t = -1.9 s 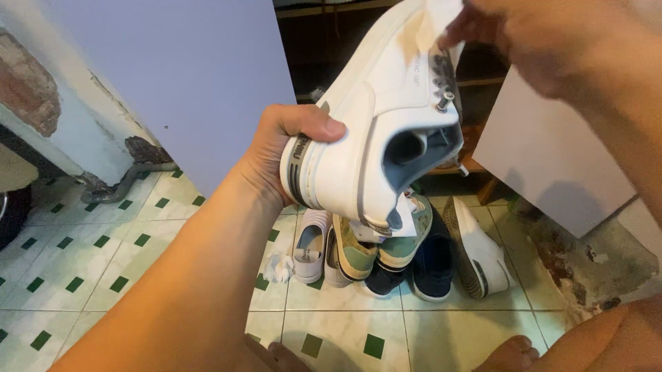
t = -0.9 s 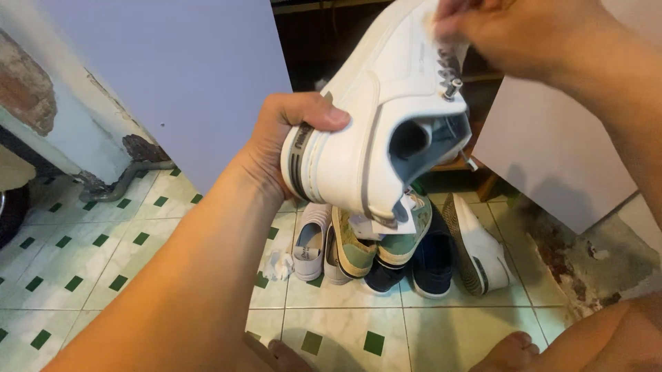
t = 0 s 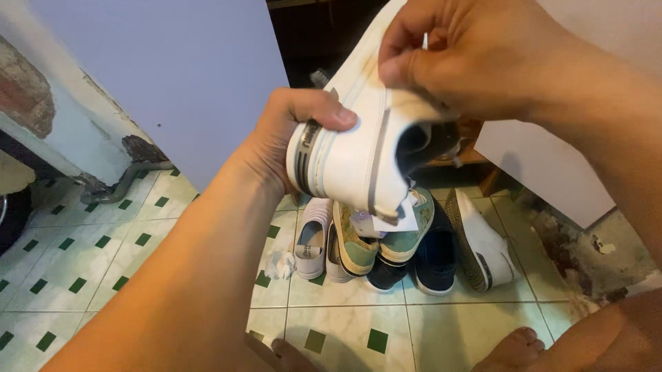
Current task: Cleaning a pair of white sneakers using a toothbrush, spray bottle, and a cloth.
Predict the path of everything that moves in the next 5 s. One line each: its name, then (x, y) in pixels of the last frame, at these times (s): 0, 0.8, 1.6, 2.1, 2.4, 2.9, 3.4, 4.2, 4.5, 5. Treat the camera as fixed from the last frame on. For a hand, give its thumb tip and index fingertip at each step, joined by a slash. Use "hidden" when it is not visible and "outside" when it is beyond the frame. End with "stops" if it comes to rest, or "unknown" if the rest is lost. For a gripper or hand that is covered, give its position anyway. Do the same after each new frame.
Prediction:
white sneaker with grey laces: (367, 124) (365, 121) (365, 129) (362, 167) (367, 176) (372, 168) (362, 160) (370, 143) (380, 146) (401, 128)
small white cleaning cloth: (424, 43) (420, 67) (432, 45) (409, 103) (397, 132) (403, 131) (409, 129) (436, 83) (432, 117) (463, 86)
green toothbrush: (321, 79) (311, 89) (309, 96) (312, 138) (320, 149) (326, 146) (317, 134) (334, 105) (349, 105) (366, 91)
left hand: (339, 115)/(378, 121) (343, 124)/(371, 130) (326, 134)/(371, 138) (339, 175)/(365, 166) (341, 184)/(367, 177) (345, 180)/(371, 183) (335, 167)/(371, 170) (341, 145)/(378, 150) (353, 143)/(386, 151) (373, 129)/(414, 138)
right hand: (389, 65)/(388, 66) (391, 93)/(390, 92) (397, 64)/(399, 64) (390, 148)/(390, 145) (397, 138)/(397, 137) (393, 149)/(393, 147) (389, 142)/(386, 138) (406, 107)/(406, 105) (410, 126)/(409, 122) (429, 107)/(427, 103)

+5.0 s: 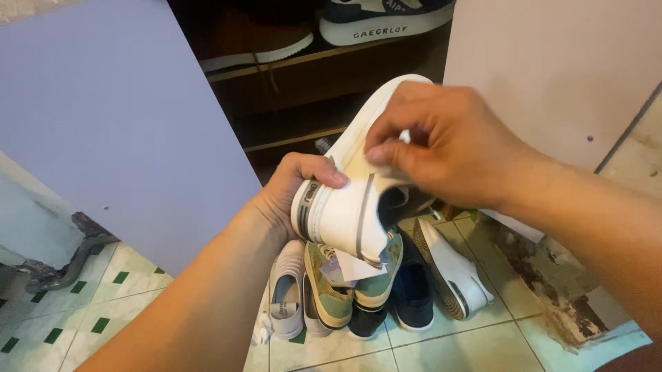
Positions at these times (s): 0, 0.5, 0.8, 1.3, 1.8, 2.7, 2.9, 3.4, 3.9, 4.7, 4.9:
white sneaker with grey laces: (360, 174) (363, 173) (369, 173) (380, 177) (361, 147) (330, 133) (346, 126) (364, 140) (348, 121) (337, 106) (344, 122)
small white cleaning cloth: (403, 136) (415, 116) (438, 76) (470, 78) (474, 41) (371, 106) (443, 61) (411, 99) (374, 142) (394, 140) (368, 139)
green toothbrush: (324, 146) (328, 140) (361, 177) (424, 246) (436, 198) (418, 177) (417, 178) (310, 113) (289, 115) (382, 159) (384, 167)
left hand: (334, 179)/(374, 181) (334, 176)/(378, 178) (323, 185)/(376, 178) (317, 191)/(377, 181) (302, 140)/(387, 132) (281, 129)/(353, 118) (291, 126)/(365, 114) (349, 115)/(378, 131) (331, 95)/(360, 109) (287, 114)/(332, 100) (297, 129)/(340, 115)
right hand: (378, 156)/(377, 153) (388, 126)/(388, 122) (435, 76)/(441, 74) (474, 72)/(474, 78) (472, 37)/(473, 50) (377, 102)/(379, 102) (439, 54)/(443, 56) (385, 103)/(387, 98) (361, 147)/(366, 146) (396, 146)/(398, 142) (376, 131)/(388, 131)

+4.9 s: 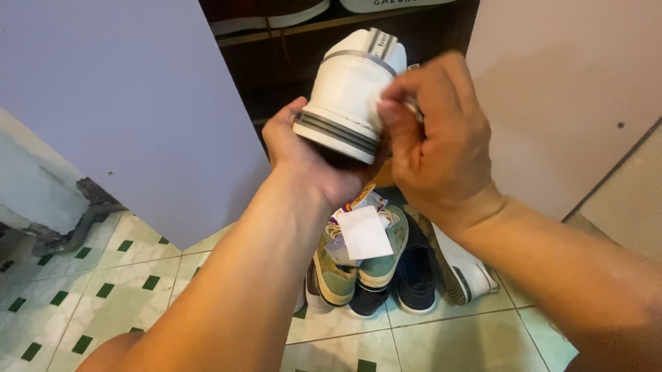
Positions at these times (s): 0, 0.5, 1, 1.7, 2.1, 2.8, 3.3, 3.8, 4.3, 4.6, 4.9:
white sneaker with grey laces: (352, 93) (326, 121) (335, 131) (345, 177) (330, 155) (337, 144) (343, 138) (318, 116) (304, 142) (309, 144) (315, 132)
small white cleaning cloth: (376, 110) (375, 103) (452, 34) (432, 84) (452, 136) (353, 100) (407, 0) outside (414, 83) (413, 146) hidden
green toothbrush: (392, 143) (400, 166) (409, 194) (398, 254) (387, 207) (282, 125) (288, 122) (394, 182) (379, 177) (371, 178) (375, 169)
left hand: (302, 99)/(347, 85) (298, 132)/(347, 116) (273, 130)/(339, 123) (314, 146)/(357, 162) (294, 136)/(339, 139) (314, 128)/(343, 137) (307, 132)/(350, 142) (265, 113)/(319, 105) (268, 134)/(317, 122) (276, 135)/(322, 121) (277, 127)/(326, 119)
right hand: (387, 101)/(400, 101) (374, 92)/(386, 90) (452, 34)/(457, 38) (430, 83)/(435, 77) (435, 116)/(421, 110) (355, 100)/(350, 83) outside outside (415, 82)/(408, 74) (357, 131)/(349, 146) (329, 150)/(335, 149)

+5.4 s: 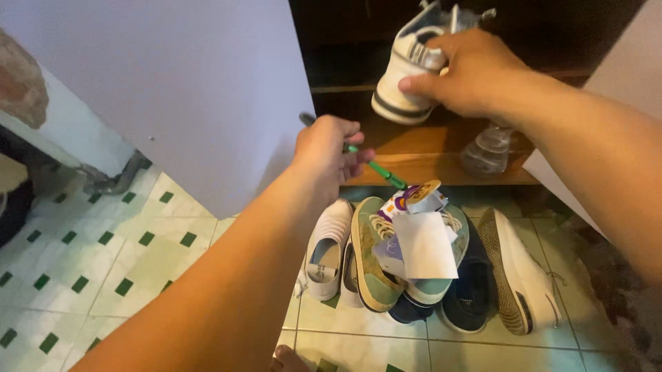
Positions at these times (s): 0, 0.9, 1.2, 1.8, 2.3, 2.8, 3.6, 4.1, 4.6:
white sneaker with grey laces: (419, 64) (386, 64) (417, 54) stops
small white cleaning cloth: hidden hidden hidden (575, 243) (561, 251) (535, 244) (493, 232) (456, 194) (423, 161)
green toothbrush: (362, 157) (335, 153) (363, 181) (509, 225) (491, 177) (480, 166) (469, 163) (418, 150) (429, 149)
left hand: (351, 123)/(352, 127) (339, 143)/(339, 151) (366, 152)/(373, 156) (464, 185)/(463, 188) (458, 182)/(465, 180) (457, 183)/(460, 178) (448, 177)/(422, 182) (403, 175)/(403, 180) (411, 146)/(408, 153)
right hand: (404, 91)/(418, 71) (411, 66)/(421, 70) (445, 148)/(444, 153) (549, 213)/(532, 213) (527, 227)/(523, 226) (476, 156)/(504, 135) (453, 225)/(448, 226) (422, 179)/(421, 178) (462, 169)/(452, 159)

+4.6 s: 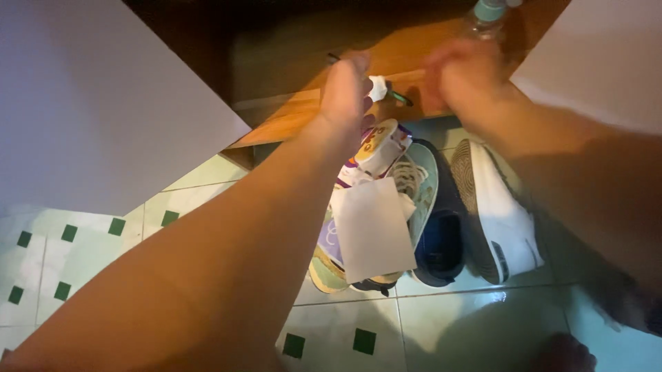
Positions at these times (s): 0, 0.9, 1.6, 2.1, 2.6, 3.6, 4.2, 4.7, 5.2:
white sneaker with grey laces: (499, 214) (504, 189) (455, 139) (367, 115) (380, 86) hidden hidden hidden hidden
clear spray bottle with teal and grey trigger: (484, 26) (484, 26) (484, 26) (478, 28) (560, 39) (627, 368) outside outside outside
left hand: (362, 55)/(363, 63) (401, 82)/(404, 93) (414, 83)/(377, 69) (307, 37)/(368, 40) outside/(338, 6) outside (91, 11)/(289, 29) (136, 57)/(289, 60) (7, 88)/(316, 127)
right hand: (438, 74)/(425, 61) (453, 161)/(477, 145) outside outside outside (422, 192)/(412, 172) (543, 179)/(449, 144) outside (652, 117)/(563, 67)

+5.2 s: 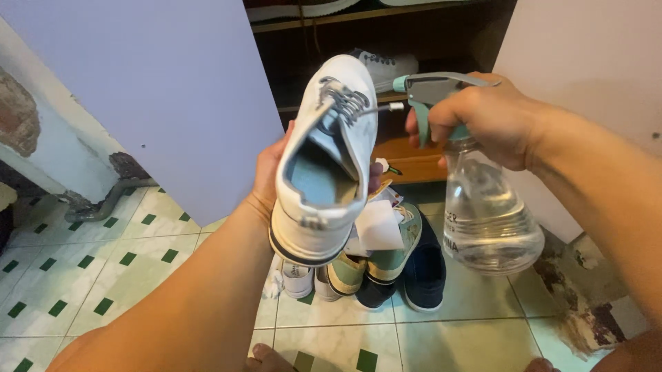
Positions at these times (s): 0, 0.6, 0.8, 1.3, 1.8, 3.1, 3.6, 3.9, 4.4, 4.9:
white sneaker with grey laces: (326, 160) (311, 151) (310, 145) (327, 148) (345, 166) (346, 168) (343, 162) (344, 156) (317, 163) (317, 169)
green toothbrush: (391, 168) (391, 168) (391, 168) (391, 168) (391, 168) hidden (415, 142) (423, 98) (413, 82) (407, 72)
clear spray bottle with teal and grey trigger: (481, 191) (491, 232) (489, 237) (482, 231) (481, 227) (457, 205) stops
left hand: (298, 118)/(364, 136) (325, 130)/(355, 131) (311, 130)/(345, 125) (301, 148)/(345, 135) (339, 158)/(381, 159) (321, 151)/(359, 155) (332, 142)/(370, 151) (309, 126)/(343, 129) (288, 121)/(347, 132) (282, 122)/(351, 130)
right hand: (435, 134)/(420, 128) (440, 182)/(411, 178) (434, 188)/(400, 184) (417, 192)/(413, 188) (467, 201)/(475, 195) (407, 173)/(415, 168) (440, 176)/(443, 179) (444, 114)/(437, 131) (434, 92)/(436, 117) (434, 79)/(434, 99)

